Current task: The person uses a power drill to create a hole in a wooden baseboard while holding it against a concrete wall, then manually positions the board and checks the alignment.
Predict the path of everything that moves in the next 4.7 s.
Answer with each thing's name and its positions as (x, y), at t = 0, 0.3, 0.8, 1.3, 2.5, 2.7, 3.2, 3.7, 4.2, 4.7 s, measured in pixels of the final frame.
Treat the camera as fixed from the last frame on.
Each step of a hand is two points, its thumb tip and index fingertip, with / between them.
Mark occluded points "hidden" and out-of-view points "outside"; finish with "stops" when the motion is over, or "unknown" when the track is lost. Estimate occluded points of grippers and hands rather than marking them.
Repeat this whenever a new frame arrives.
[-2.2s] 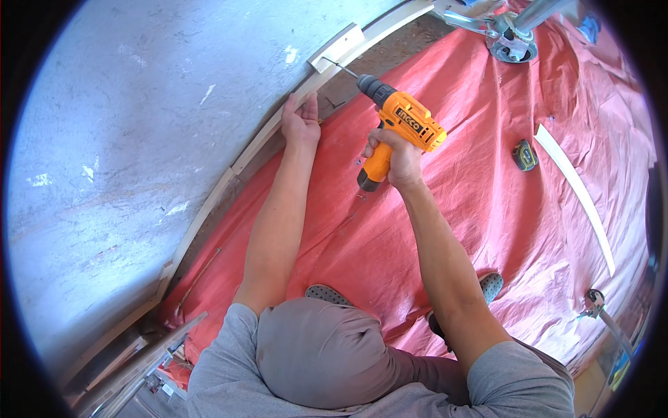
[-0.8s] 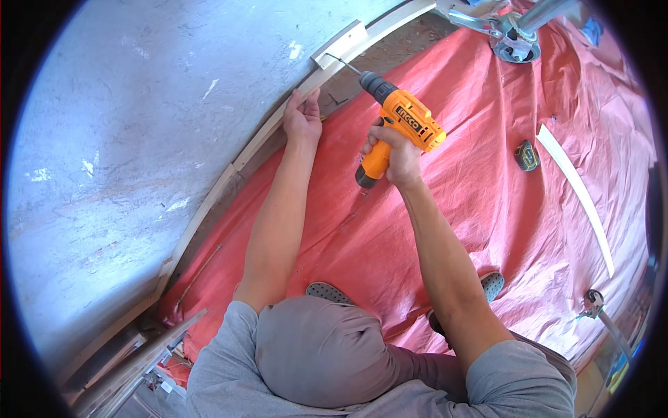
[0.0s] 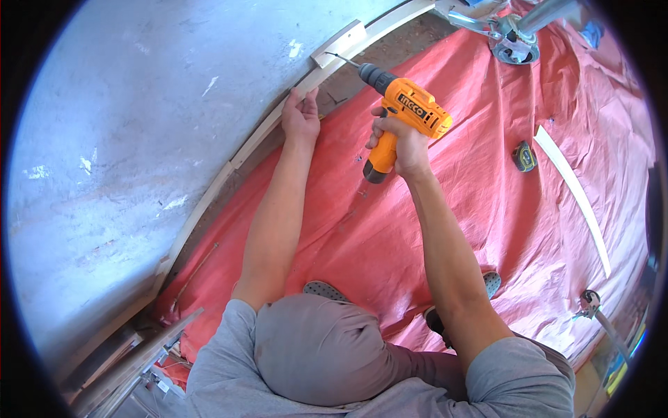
left hand: (293, 88)/(299, 88) (292, 88)/(298, 88) (293, 89)/(299, 89) (293, 89)/(299, 89) (294, 88)/(299, 89) (293, 89)/(299, 89) (293, 89)/(299, 89) (302, 92)/(306, 89) (336, 98)/(332, 89) (346, 132)/(343, 126)

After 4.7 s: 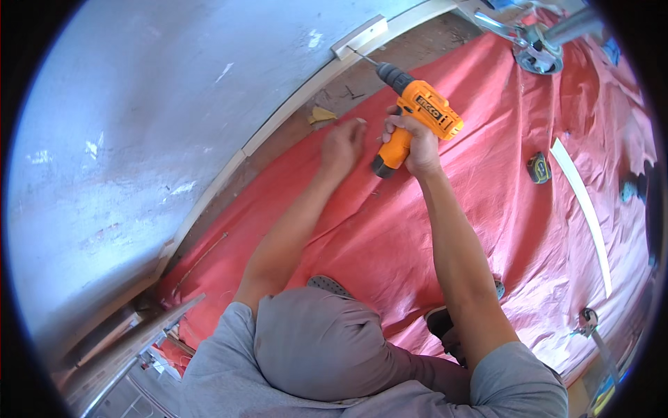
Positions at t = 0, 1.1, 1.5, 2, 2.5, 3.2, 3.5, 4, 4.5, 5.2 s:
orange cordless drill: (427, 109) (428, 110) (427, 113) (435, 140) (416, 169) (423, 167) (424, 170) (430, 175) (465, 169) (468, 136)
short wooden block: (360, 37) (360, 37) (360, 37) (360, 37) (360, 37) (360, 37) (360, 37) (360, 37) (378, 58) (362, 38)
small metal cylinder: hidden (314, 111) (319, 104) (329, 103) (326, 98) (332, 96) (336, 97) (351, 81) (353, 54) (336, 48)
left hand: (362, 127)/(360, 121) (323, 116)/(315, 110) (326, 109)/(319, 105) (331, 108)/(333, 105) (339, 103)/(338, 96) (343, 96)/(341, 92) (343, 97)/(342, 92) (348, 88)/(357, 83) (364, 84)/(355, 59) (344, 58)/(341, 44)
right hand: (397, 119)/(394, 111) (398, 119)/(394, 111) (396, 121)/(393, 113) (403, 149)/(400, 140) (389, 185)/(388, 171) (396, 179)/(391, 167) (396, 180)/(391, 167) (405, 179)/(398, 169) (438, 173)/(431, 161) (438, 146)/(438, 133)

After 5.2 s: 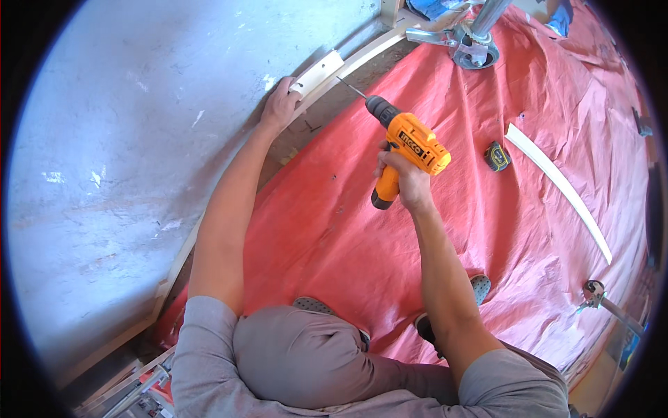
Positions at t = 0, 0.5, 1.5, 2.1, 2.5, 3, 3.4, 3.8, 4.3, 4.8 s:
orange cordless drill: (414, 142) (403, 134) (399, 121) (394, 122) (397, 123) (395, 121) (396, 122) (395, 119) (397, 113) (396, 111)
left hand: (303, 95)/(300, 84) (310, 87)/(306, 85) (315, 85)/(309, 87) stops
right hand: (388, 156)/(387, 145) (376, 148)/(378, 140) (370, 135)/(372, 127) (367, 137)/(370, 128) (368, 137)/(371, 126) (368, 135)/(370, 126) (368, 137)/(370, 128) (368, 134)/(370, 126) stops

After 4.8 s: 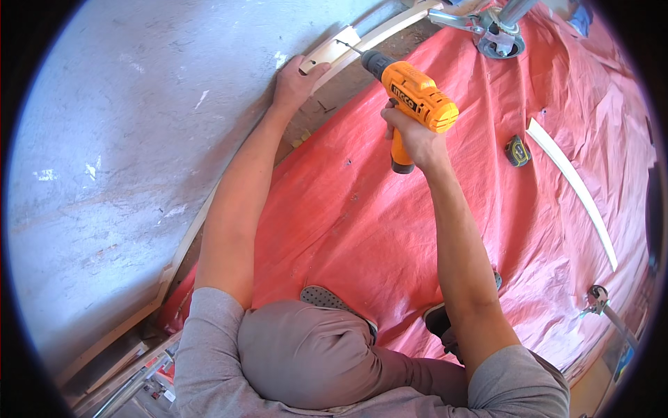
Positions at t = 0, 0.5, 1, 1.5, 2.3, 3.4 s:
right hand: (386, 113)/(390, 108) (386, 110)/(389, 106) (386, 106)/(389, 100) (384, 106)/(387, 100) (371, 97)/(382, 88) (386, 100)/(391, 96)

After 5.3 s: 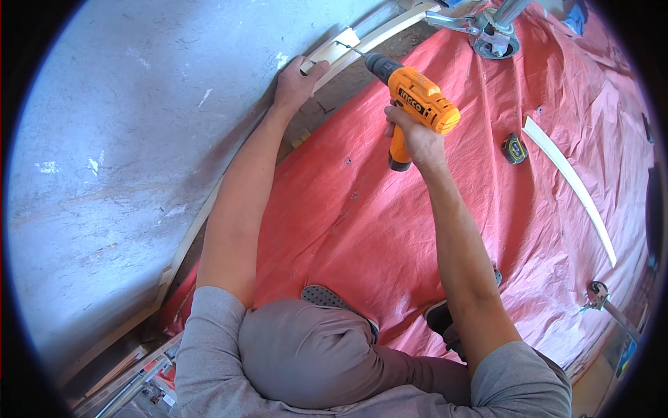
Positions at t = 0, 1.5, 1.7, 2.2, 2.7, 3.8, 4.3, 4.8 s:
orange cordless drill: (419, 99) (438, 125) (426, 117) (410, 105) (407, 107) (413, 123) (407, 112) (408, 111)
short wooden block: (331, 52) (359, 66) (327, 64) (344, 59) (345, 59) (336, 67) stops
small metal cylinder: (307, 67) hidden hidden hidden hidden (359, 73) stops
left hand: (329, 64)/(318, 67) (366, 71)/(361, 81) (347, 64)/(343, 70) (346, 56)/(352, 62) (343, 57)/(350, 60) (352, 67)/(360, 72) (351, 63)/(356, 69) (351, 62)/(356, 68)
right hand: (388, 109)/(393, 104) (411, 132)/(412, 131) (403, 129)/(403, 129) (387, 116)/(389, 118) (380, 115)/(383, 116) (387, 126)/(385, 120) (380, 119)/(381, 118) (380, 118)/(381, 116)

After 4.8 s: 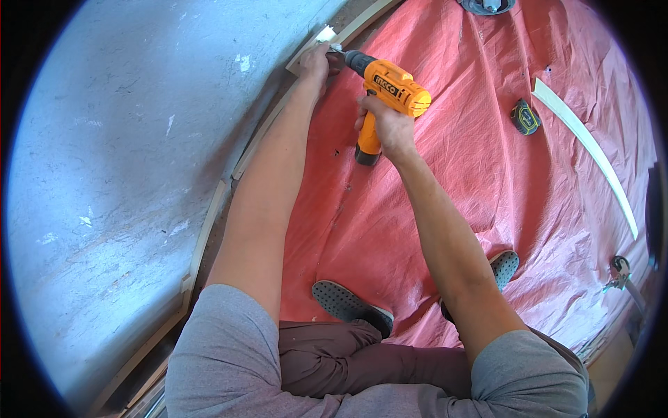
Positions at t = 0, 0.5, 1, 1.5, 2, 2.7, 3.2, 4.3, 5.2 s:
left hand: (326, 41)/(333, 47) (325, 42)/(332, 47) (322, 40)/(324, 48) (315, 47)/(306, 44) stops

